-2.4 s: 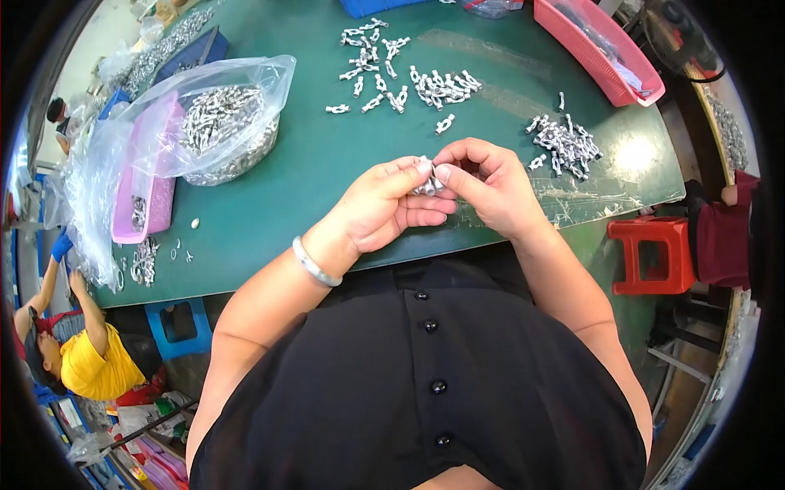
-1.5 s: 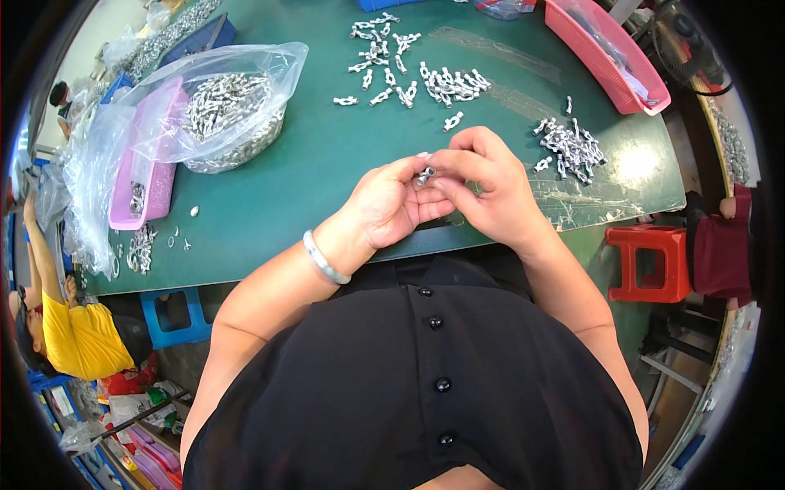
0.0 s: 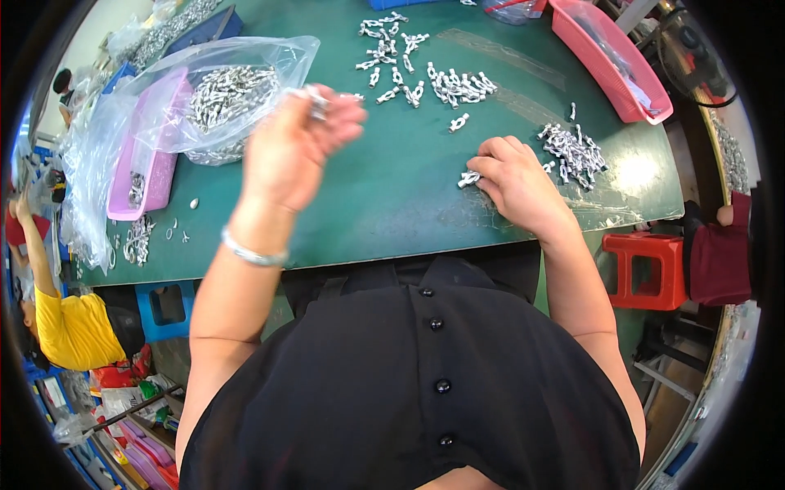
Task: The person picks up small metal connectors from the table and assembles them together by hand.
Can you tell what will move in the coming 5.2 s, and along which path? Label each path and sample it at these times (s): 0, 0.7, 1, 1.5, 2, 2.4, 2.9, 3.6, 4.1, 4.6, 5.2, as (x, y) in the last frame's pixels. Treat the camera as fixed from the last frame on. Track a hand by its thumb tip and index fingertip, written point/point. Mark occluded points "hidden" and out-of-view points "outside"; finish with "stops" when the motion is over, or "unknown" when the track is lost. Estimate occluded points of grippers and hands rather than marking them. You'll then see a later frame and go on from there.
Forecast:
bunch of metal connectors: (470, 179) (454, 159) (444, 165) (442, 173) (439, 189) (438, 191) (441, 183) (433, 188) (422, 171) (425, 168) (219, 86)
left hand: (303, 93)/(332, 92) (452, 186)/(450, 179) (439, 158)/(455, 167) (441, 187)/(443, 144) (439, 192)/(435, 135) (437, 194)/(439, 143) (435, 190)/(447, 154) (430, 169)/(436, 161) (414, 147)/(425, 162) (416, 151)/(425, 159) (222, 83)/(212, 75)
right hand: (484, 179)/(475, 164) (464, 169)/(464, 154) (451, 174)/(449, 154) (453, 182)/(446, 160) (454, 188)/(452, 181) (454, 191)/(450, 184) (451, 190)/(445, 175) (438, 184)/(438, 172) (447, 173)/(431, 157) (447, 172)/(431, 156) (472, 127)/(460, 103)

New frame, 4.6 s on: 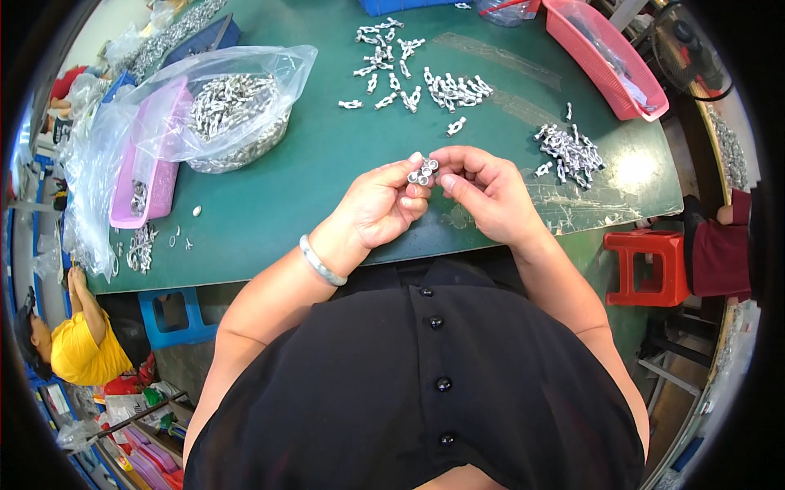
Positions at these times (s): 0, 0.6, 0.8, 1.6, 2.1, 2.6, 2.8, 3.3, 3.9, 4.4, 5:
bunch of metal connectors: (424, 173) (222, 94) hidden hidden hidden hidden hidden hidden hidden hidden hidden
bunch of metal connectors: (457, 91) (457, 91) (450, 92) (430, 156) (422, 179) (425, 179) (425, 190) (434, 190) (426, 193) (430, 201) (432, 203)
left hand: (416, 155)/(425, 164) (224, 90)/(215, 82) (244, 90)/(239, 76) (392, 170)/(400, 154) (404, 191)/(406, 171) (407, 189)/(406, 176) (405, 203)/(408, 191) (428, 205)/(435, 175) (418, 210)/(423, 180) (418, 210)/(427, 187) (415, 211)/(418, 205)
right hand: (446, 175)/(431, 160) (471, 131)/(458, 108) (460, 130)/(450, 91) (456, 173)/(453, 156) (457, 195)/(454, 183) (466, 183)/(471, 169) (467, 188)/(470, 177) (464, 180)/(464, 163) (455, 197)/(459, 179) (443, 214)/(447, 196) (446, 212)/(444, 197)

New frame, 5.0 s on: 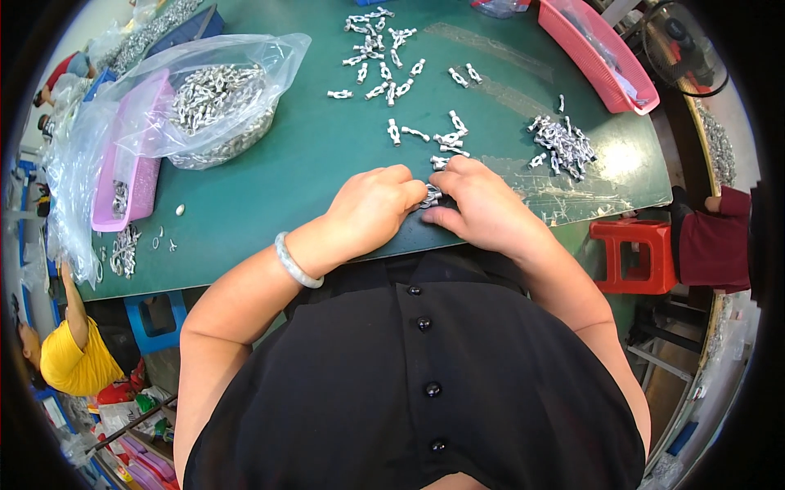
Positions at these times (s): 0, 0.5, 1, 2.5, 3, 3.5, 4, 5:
bunch of metal connectors: (430, 196) (421, 198) (414, 187) (412, 178) (410, 171) (409, 165) (413, 167) (381, 162)
left hand: (408, 203)/(411, 198) (408, 207)/(404, 188) (423, 206)/(424, 171) (420, 184)/(424, 156) (417, 178)/(419, 161) (395, 146)/(409, 162) (398, 147)/(414, 165) (377, 143)/(396, 157)
right hand: (440, 204)/(438, 189) (439, 202)/(433, 187) (423, 194)/(413, 170) (426, 186)/(440, 127) (425, 185)/(432, 131) (429, 183)/(418, 153) (423, 182)/(417, 154) (566, 125)/(570, 116)

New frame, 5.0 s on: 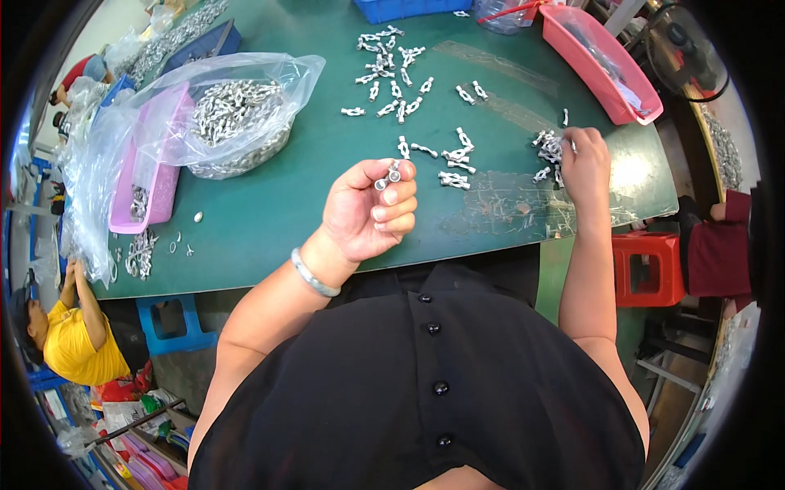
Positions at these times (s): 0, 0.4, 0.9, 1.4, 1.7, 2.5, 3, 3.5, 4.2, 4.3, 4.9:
bunch of metal connectors: (389, 176) (229, 89) hidden hidden hidden hidden hidden hidden hidden hidden hidden
bunch of metal connectors: (454, 180) (454, 180) (451, 182) (442, 190) (430, 193) (436, 182) (441, 190) (433, 184) (404, 176) (406, 174) (395, 166)
left hand: (386, 158)/(403, 172) (237, 85)/(231, 81) (401, 187)/(395, 167) (430, 201)/(423, 187) (423, 199)/(418, 186) (426, 190)/(424, 158) (448, 203)/(451, 174) (441, 196)/(441, 178) (399, 155)/(410, 172) (401, 155)/(411, 170) (390, 152)/(401, 163)
right hand: (568, 138)/(571, 129) (467, 185)/(474, 166) (463, 189)/(470, 177) (453, 201)/(459, 188) (457, 182)/(459, 175) (442, 200)/(439, 175) (447, 196)/(442, 178) (443, 195)/(436, 176) (446, 196)/(428, 168) (447, 197)/(430, 166) (466, 159)/(471, 135)

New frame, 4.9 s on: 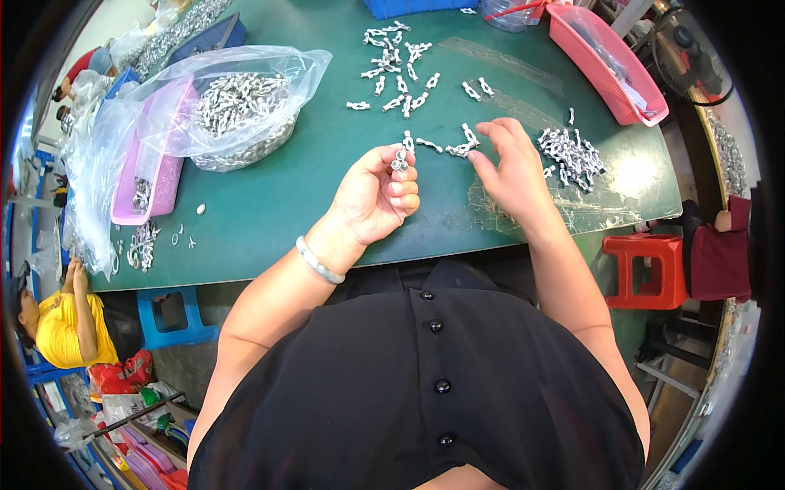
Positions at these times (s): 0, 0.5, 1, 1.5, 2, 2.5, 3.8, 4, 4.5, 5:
bunch of metal connectors: (400, 160) (220, 95) hidden hidden hidden hidden hidden hidden hidden hidden
bunch of metal connectors: (464, 143) (461, 143) (461, 152) (445, 180) (440, 178) (408, 160) hidden hidden hidden hidden
bunch of metal connectors: hidden hidden hidden hidden hidden hidden (424, 109) (428, 109) (419, 133) (428, 141)
left hand: (395, 147)/(406, 158) (231, 88)/(221, 83) (395, 172)/(391, 156) (455, 199)/(453, 152) (456, 192)/(453, 153) (400, 138)/(419, 155) (304, 127)/(297, 118) (345, 155)/(341, 147) (387, 171)/(381, 149) (399, 143)/(394, 142)
right hand: (471, 155)/(477, 131) (465, 155)/(472, 133) (471, 159)/(468, 150) (454, 186)/(452, 169) (447, 190)/(450, 170) (443, 177)/(436, 156) (427, 124)/(419, 98) (437, 117)/(430, 100) (419, 144)/(416, 137) (433, 141)/(431, 137)

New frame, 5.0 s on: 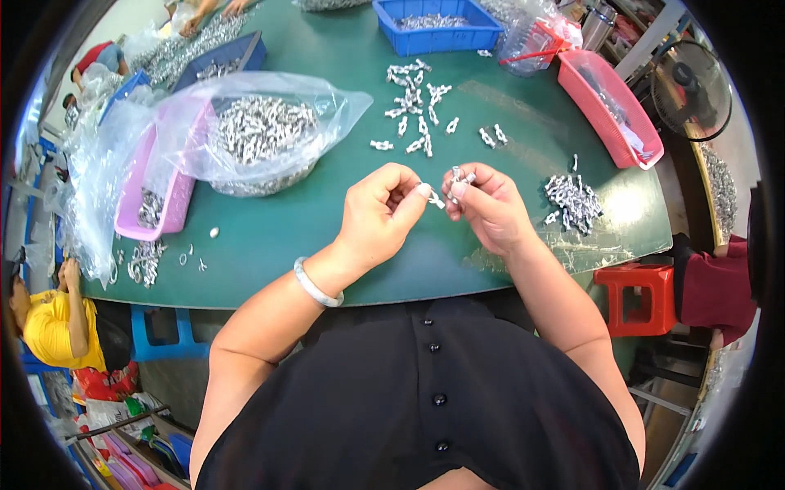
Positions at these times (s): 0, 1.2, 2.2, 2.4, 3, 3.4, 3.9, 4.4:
bunch of metal connectors: (451, 189) (480, 191) (400, 166) (402, 166) (257, 123) hidden hidden hidden
loose pile of metal connectors: (415, 102) (415, 102) (415, 102) (415, 102) (408, 105) (406, 127) (437, 190) (437, 190)
left hand: (424, 189)/(419, 187) (481, 202)/(486, 176) (396, 152)/(410, 163) (384, 142)/(398, 154) (262, 122)/(257, 121) (391, 194)/(393, 169) (407, 138)/(396, 108) (437, 137)/(433, 118)
right hand: (456, 189)/(453, 185) (473, 199)/(472, 182) (453, 171)/(439, 153) (454, 145)/(436, 126) (392, 91)/(399, 62) (402, 128)/(393, 108) (482, 79)/(477, 71) (482, 61)/(480, 61)

